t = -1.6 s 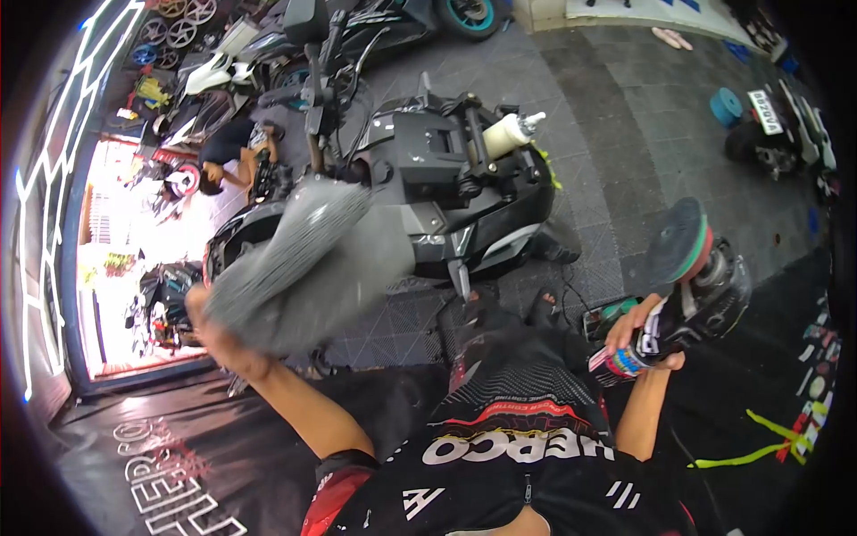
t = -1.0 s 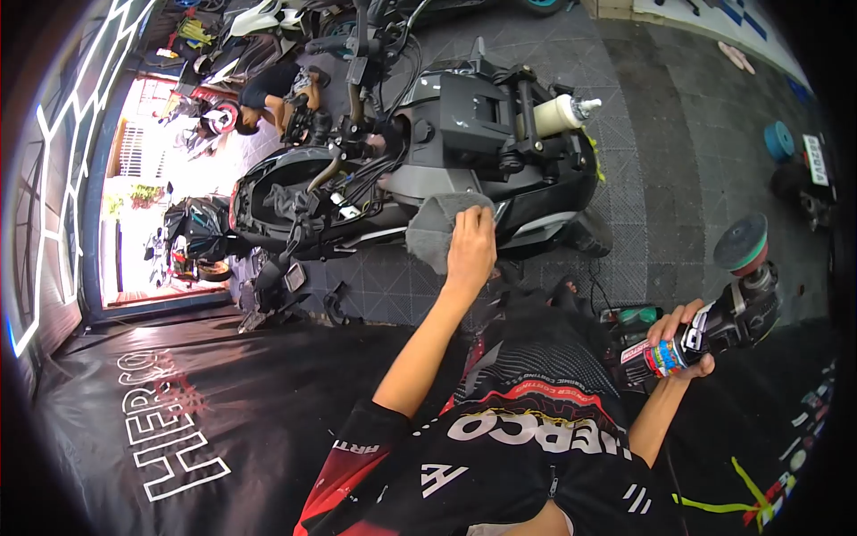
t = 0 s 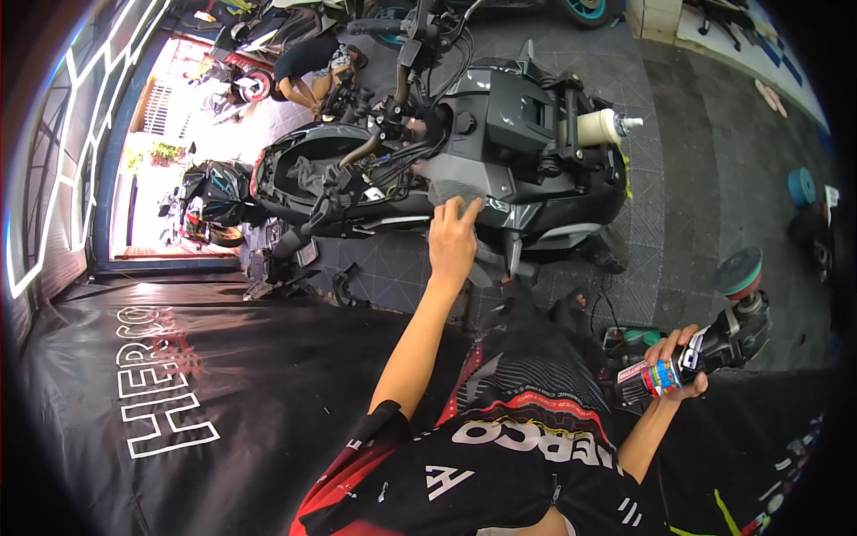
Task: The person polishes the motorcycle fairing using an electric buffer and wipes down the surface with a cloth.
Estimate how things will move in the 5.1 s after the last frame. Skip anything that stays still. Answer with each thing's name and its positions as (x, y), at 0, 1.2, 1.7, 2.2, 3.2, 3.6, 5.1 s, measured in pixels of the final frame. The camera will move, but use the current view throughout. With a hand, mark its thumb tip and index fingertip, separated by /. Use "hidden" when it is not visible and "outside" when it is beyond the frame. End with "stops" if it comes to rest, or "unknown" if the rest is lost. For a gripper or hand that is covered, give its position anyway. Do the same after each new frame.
gray microfiber cloth: (453, 198) (474, 251) (544, 75) (535, 107) stops
sticker-covered electric buffer with green and red pad: (710, 342) (727, 358) (697, 368) (588, 331) (505, 281) (527, 273) (544, 245)
left hand: (470, 218)/(479, 198) (429, 194)/(444, 177) (464, 70)/(473, 48) (477, 357)/(547, 294) (487, 317)/(513, 296) (510, 298)/(527, 291) (535, 267)/(555, 259)
right hand: (701, 377)/(684, 339) (708, 392)/(697, 351) (681, 436)/(663, 365) (500, 388)/(525, 329) (472, 349)/(493, 328) (486, 341)/(506, 327) (510, 307)/(535, 306)

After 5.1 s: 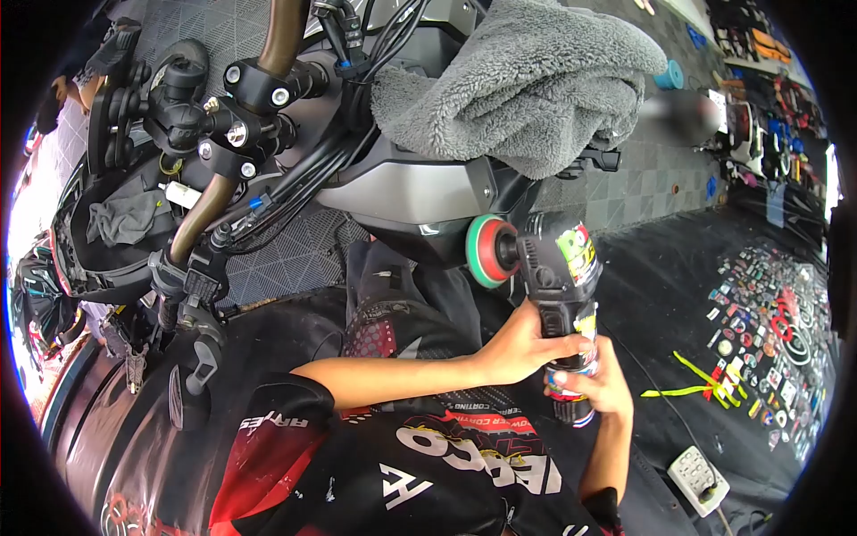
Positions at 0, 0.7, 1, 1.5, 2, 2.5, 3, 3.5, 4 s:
sticker-covered electric buffer with green and red pad: (554, 288) (517, 288) (511, 291) (550, 303) (588, 507) (590, 526) (675, 476) outside outside
left hand: (584, 347)/(584, 315) (562, 364)/(566, 314) (559, 369)/(563, 319) (559, 364)/(571, 312) (607, 510)/(634, 451) outside (663, 529)/(680, 519) outside outside
right hand: (552, 381)/(556, 352) (538, 401)/(548, 338) (533, 400)/(543, 344) (545, 406)/(550, 362) (575, 346)/(535, 359) (592, 265)/(585, 284) (684, 301)/(670, 311) (710, 398)/(695, 394) (522, 227)/(532, 188)

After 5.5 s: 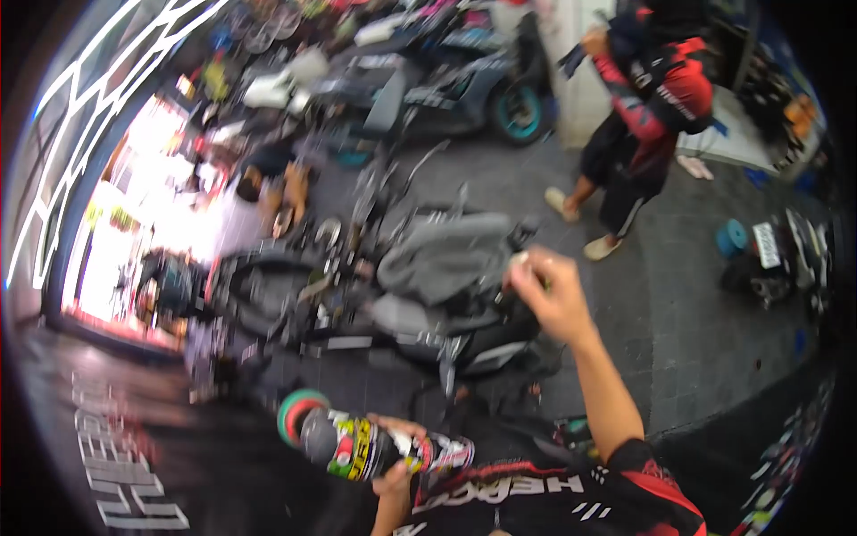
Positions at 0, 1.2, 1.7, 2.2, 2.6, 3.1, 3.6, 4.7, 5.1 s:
gray microfiber cloth: (449, 257) (477, 334) (472, 342) (526, 310) (531, 324) (547, 287) (570, 228) (310, 307) (310, 307)
sticker-covered electric buffer with green and red pad: (364, 445) (285, 392) (357, 402) (412, 414) (432, 405) (404, 418) (328, 390) (259, 390) (275, 390)
left hand: (400, 464)/(373, 413) (313, 413)/(299, 375) (390, 421)/(364, 375) (458, 425)/(402, 381) (483, 417)/(430, 371) (463, 422)/(439, 396) (367, 400)/(341, 376) (285, 410)/(280, 383) (301, 416)/(297, 387)
right hand: (507, 284)/(510, 284) (438, 350)/(431, 324) (461, 356)/(449, 336) (518, 313)/(525, 291) (520, 310)/(522, 292) (516, 304)/(518, 285) (560, 196)/(569, 182) (331, 371)/(330, 356) (398, 353)/(414, 332)

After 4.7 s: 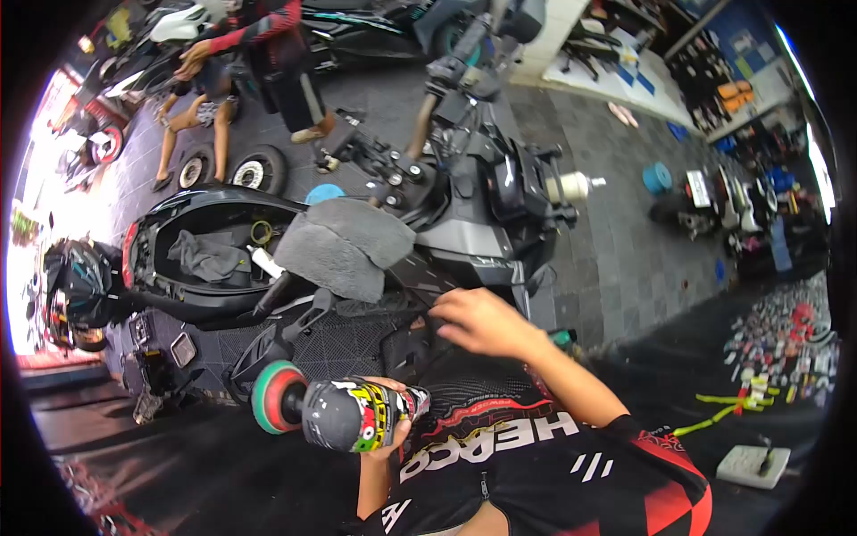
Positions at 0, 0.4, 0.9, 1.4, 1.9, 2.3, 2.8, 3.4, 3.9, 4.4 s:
gray microfiber cloth: (343, 247) (343, 247) (343, 247) (343, 253) (556, 287) (676, 317) (519, 285) (525, 266) (539, 273) (542, 286)
sticker-covered electric buffer with green and red pad: (343, 410) (397, 396) (493, 384) (545, 396) (419, 456) (342, 395) (329, 402) (355, 364) (454, 390) (606, 379)
left hand: (412, 420)/(379, 382) (456, 413)/(432, 375) (539, 397)/(511, 366) (591, 394)/(556, 359) (470, 455)/(414, 412) (403, 418)/(359, 358) (382, 423)/(342, 367) (403, 395)/(368, 333) (485, 406)/(445, 355) (619, 393)/(589, 355)
right hand: (448, 330)/(438, 310) (520, 282)/(534, 254) (516, 312)/(521, 276) (400, 259)/(400, 225) (632, 268)/(628, 252) (672, 301)/(673, 286) (495, 287)/(504, 256) (492, 289)/(481, 265) (524, 304)/(506, 287) (556, 281)/(544, 274)

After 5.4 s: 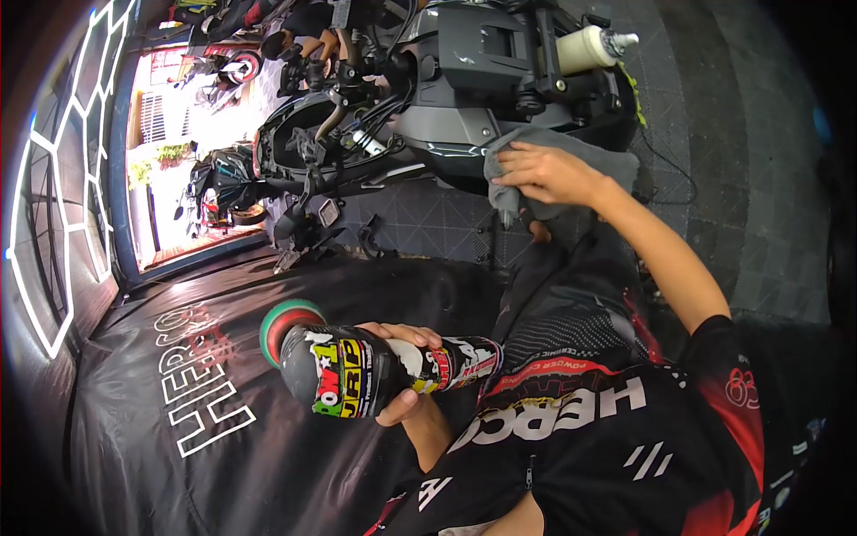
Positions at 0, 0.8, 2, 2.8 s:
gray microfiber cloth: (560, 170) (540, 170) (258, 195) (318, 133)
sticker-covered electric buffer with green and red pad: (362, 367) (377, 368) (274, 320) (351, 213)
left hand: (413, 393)/(377, 329) (423, 395)/(390, 330) (309, 341)/(285, 295) (350, 283)/(379, 202)
right hand: (520, 194)/(496, 186) (471, 191)/(443, 178) (197, 206)/(179, 174) (393, 287)/(398, 231)

